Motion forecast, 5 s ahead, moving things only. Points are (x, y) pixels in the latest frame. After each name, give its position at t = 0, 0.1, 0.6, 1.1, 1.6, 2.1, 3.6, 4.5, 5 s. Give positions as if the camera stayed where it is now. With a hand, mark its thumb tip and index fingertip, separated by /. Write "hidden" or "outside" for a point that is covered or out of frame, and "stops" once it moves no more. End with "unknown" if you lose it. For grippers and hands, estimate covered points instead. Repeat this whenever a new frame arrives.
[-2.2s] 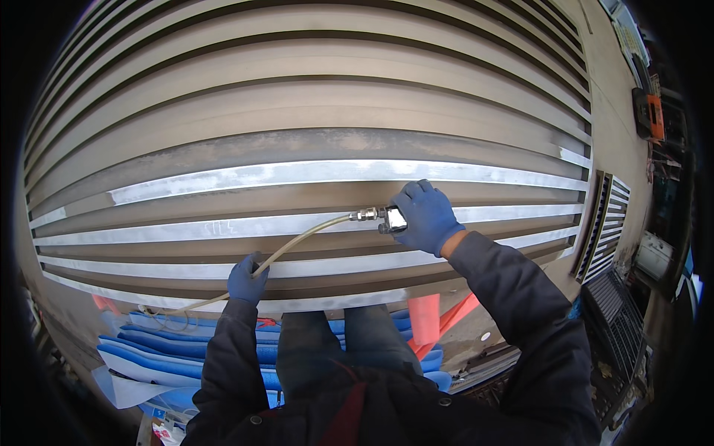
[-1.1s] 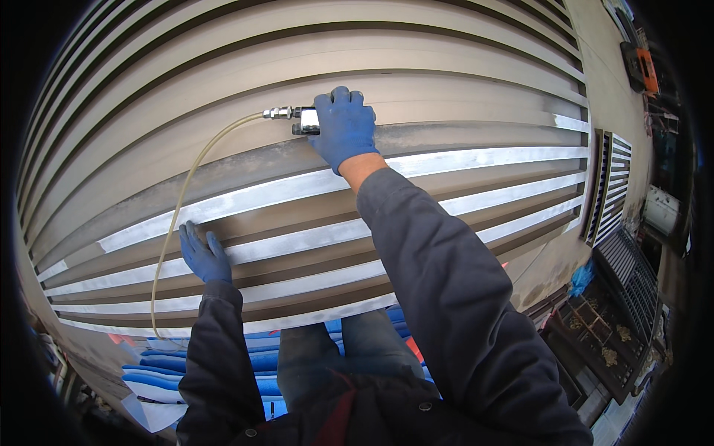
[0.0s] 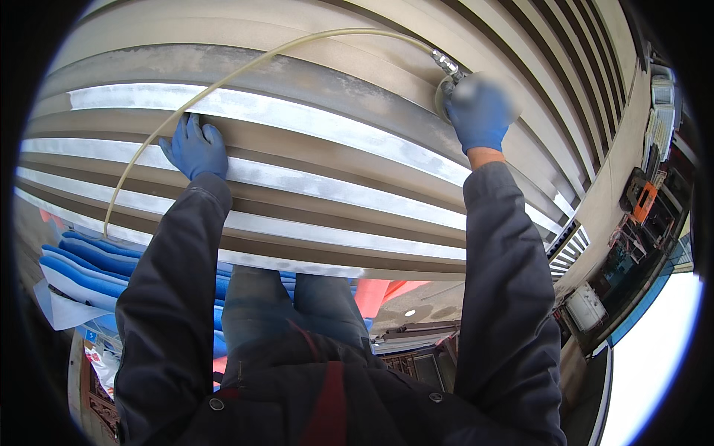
pneumatic disc sander: (457, 91) (460, 91) (462, 102) (471, 107) (463, 124) (484, 112) (386, 166) (443, 147) (482, 132)
yellowish air hose: (234, 75) (230, 72) (230, 58) (247, 68) (238, 60) (259, 63) (223, 108) (313, 77) (281, 62)
left hand: (205, 125)/(193, 115) (204, 126)/(193, 116) (205, 126)/(194, 116) (205, 127)/(194, 116) (206, 128)/(195, 118) (206, 127)/(195, 117) (193, 127)/(183, 118) (181, 131)/(170, 125) (190, 131)/(176, 126)
right hand: (446, 98)/(470, 89) (447, 97)/(471, 90) (455, 96)/(482, 93) (455, 112)/(482, 108) (453, 124)/(478, 122) (470, 113)/(497, 112) (378, 177)/(404, 151) (436, 157)/(460, 141) (476, 142)/(496, 127)

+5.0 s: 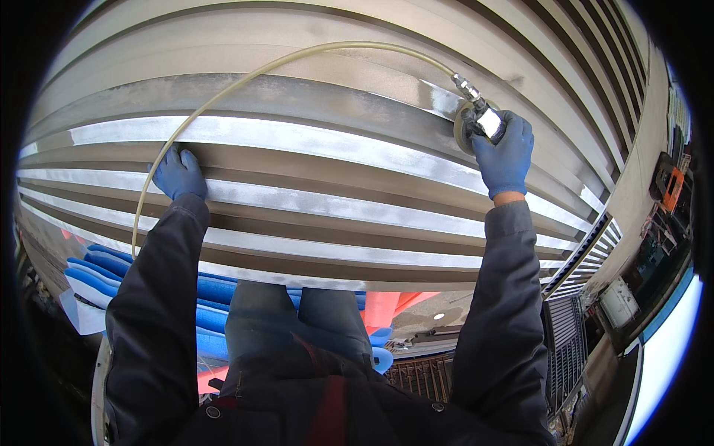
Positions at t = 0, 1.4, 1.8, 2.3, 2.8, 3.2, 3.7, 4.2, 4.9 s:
pneumatic disc sander: (483, 123) (443, 93) (385, 69) (311, 56) (370, 56) (330, 66) (259, 55) (314, 63) (319, 74)
yellowish air hose: (251, 76) (209, 99) (178, 109) (147, 124) (170, 112) (167, 135) (137, 140) (161, 132) (164, 129)
left hand: (184, 151)/(173, 146) (192, 146)/(185, 138) (201, 145)/(192, 137) (213, 145)/(205, 136) (174, 168)/(153, 156) (147, 163)/(139, 182) (156, 164)/(149, 185) (152, 164)/(147, 184) (151, 161)/(147, 186)
right hand: (478, 135)/(499, 116) (432, 106)/(454, 83) (374, 79)/(391, 54) (300, 70)/(318, 40) (360, 74)/(386, 47) (324, 74)/(326, 46) (255, 64)/(257, 41) (312, 71)/(315, 47) (315, 86)/(319, 56)

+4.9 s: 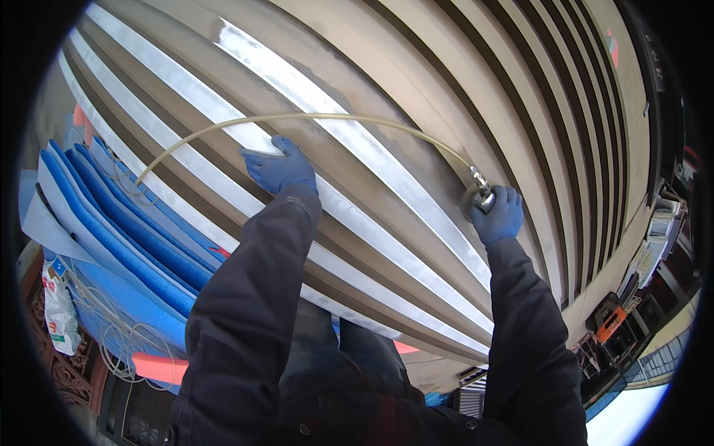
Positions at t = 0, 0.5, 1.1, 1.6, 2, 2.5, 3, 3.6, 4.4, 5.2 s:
pneumatic disc sander: (483, 198) (506, 207) (505, 210) (507, 212) (485, 203) (486, 186) (476, 177) (484, 183) (506, 210) (501, 199)
yellowish air hose: (303, 115) (326, 104) (333, 111) (338, 111) (316, 127) (317, 103) (308, 94) (309, 98) (333, 116) (326, 114)
right hand: (474, 202)/(491, 189) (495, 211)/(514, 198) (493, 213)/(512, 202) (495, 216)/(514, 205) (474, 204)/(493, 197) (476, 191)/(494, 182) (467, 180)/(486, 173) (476, 190)/(493, 180) (493, 212)/(511, 202) (490, 203)/(508, 194)

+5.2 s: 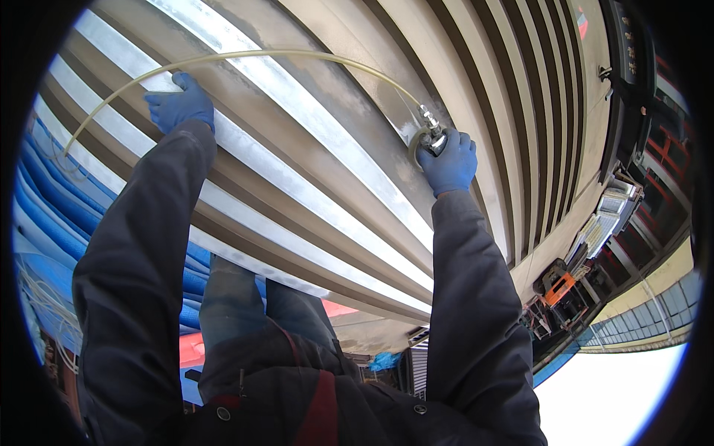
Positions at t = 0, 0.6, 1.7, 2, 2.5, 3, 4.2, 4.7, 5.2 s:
pneumatic disc sander: (434, 140) (438, 154) (419, 147) (435, 163) (448, 168) (436, 169) (453, 173) (449, 176) (449, 182)
yellowish air hose: (240, 54) (253, 44) (234, 51) (251, 63) (269, 60) (270, 64) (283, 53) (312, 56) (352, 56)
left hand: (179, 74)/(149, 99) (177, 73)/(147, 99) (178, 74)/(148, 100) (178, 73)/(147, 98) (174, 72)/(147, 97) (166, 71)/(149, 98) (166, 68)/(145, 96) (164, 68)/(148, 96) (164, 62)/(142, 91)
right hand: (420, 145)/(442, 136) (424, 154)/(444, 149) (409, 149)/(428, 140) (422, 163)/(441, 156) (437, 169)/(455, 162) (426, 171)/(444, 165) (443, 169)/(459, 169) (439, 174)/(457, 172) (438, 185)/(456, 183)

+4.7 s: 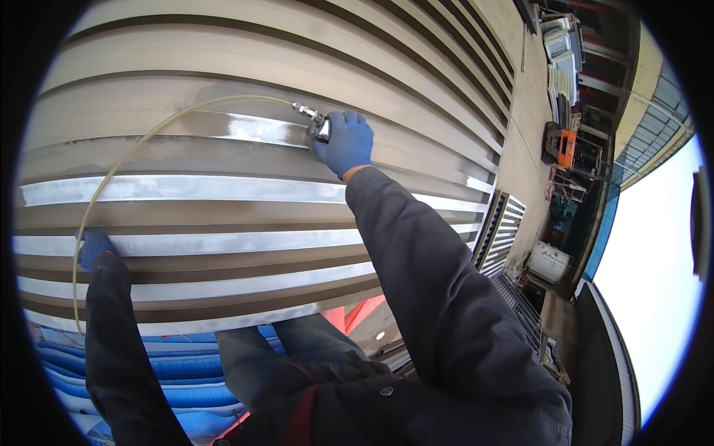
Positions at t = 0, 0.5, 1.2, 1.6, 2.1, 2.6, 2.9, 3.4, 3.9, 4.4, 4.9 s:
pneumatic disc sander: (321, 129) (331, 134) (280, 127) (312, 130) (344, 134) (312, 129) (307, 127) (295, 133) (293, 127) (307, 115) (322, 121)
yellowish air hose: (134, 148) (155, 122) (146, 135) (173, 131) (151, 167) (125, 176) (125, 175) (120, 184) (118, 184) (126, 174) (138, 177)
left hand: (80, 230)/(87, 253) (77, 225)/(82, 254) (98, 228)/(101, 254) (101, 229)/(105, 255) (101, 229)/(103, 261) (106, 226)/(103, 263) stops
right hand: (310, 136)/(325, 120) (323, 145)/(339, 129) (268, 142)/(291, 119) (297, 140)/(320, 122) (331, 146)/(343, 122) (308, 142)/(310, 118) (300, 138)/(303, 114) (291, 144)/(293, 122) (291, 140)/(294, 116) (302, 128)/(306, 103) (317, 135)/(321, 109)

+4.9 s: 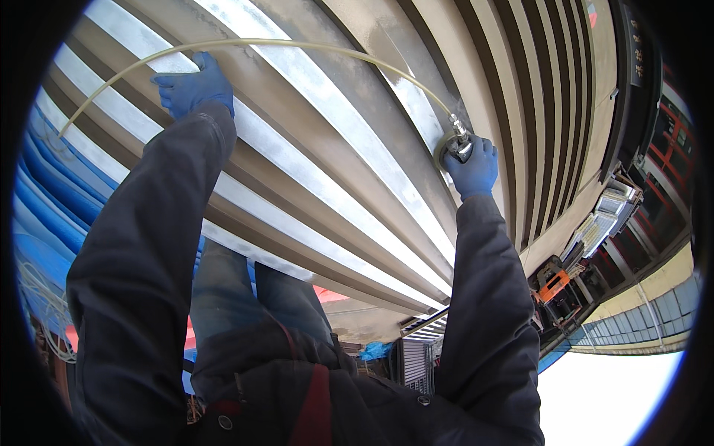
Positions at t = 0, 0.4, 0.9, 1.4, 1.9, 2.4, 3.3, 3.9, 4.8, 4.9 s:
pneumatic disc sander: (460, 147) (458, 164) (463, 167) (456, 160) (457, 149) (461, 153) (458, 185) (461, 175) (410, 57) (401, 52)
yellowish air hose: (262, 41) (265, 50) (272, 42) (267, 37) (267, 37) (273, 48) (275, 54) (271, 45) outside outside
right hand: (447, 153)/(466, 138) (447, 170)/(466, 157) (450, 170)/(469, 159) (445, 165)/(465, 154) (447, 156)/(465, 145) (450, 157)/(468, 146) (446, 185)/(462, 174) (445, 176)/(464, 164) (393, 59)/(416, 48) (386, 53)/(409, 42)

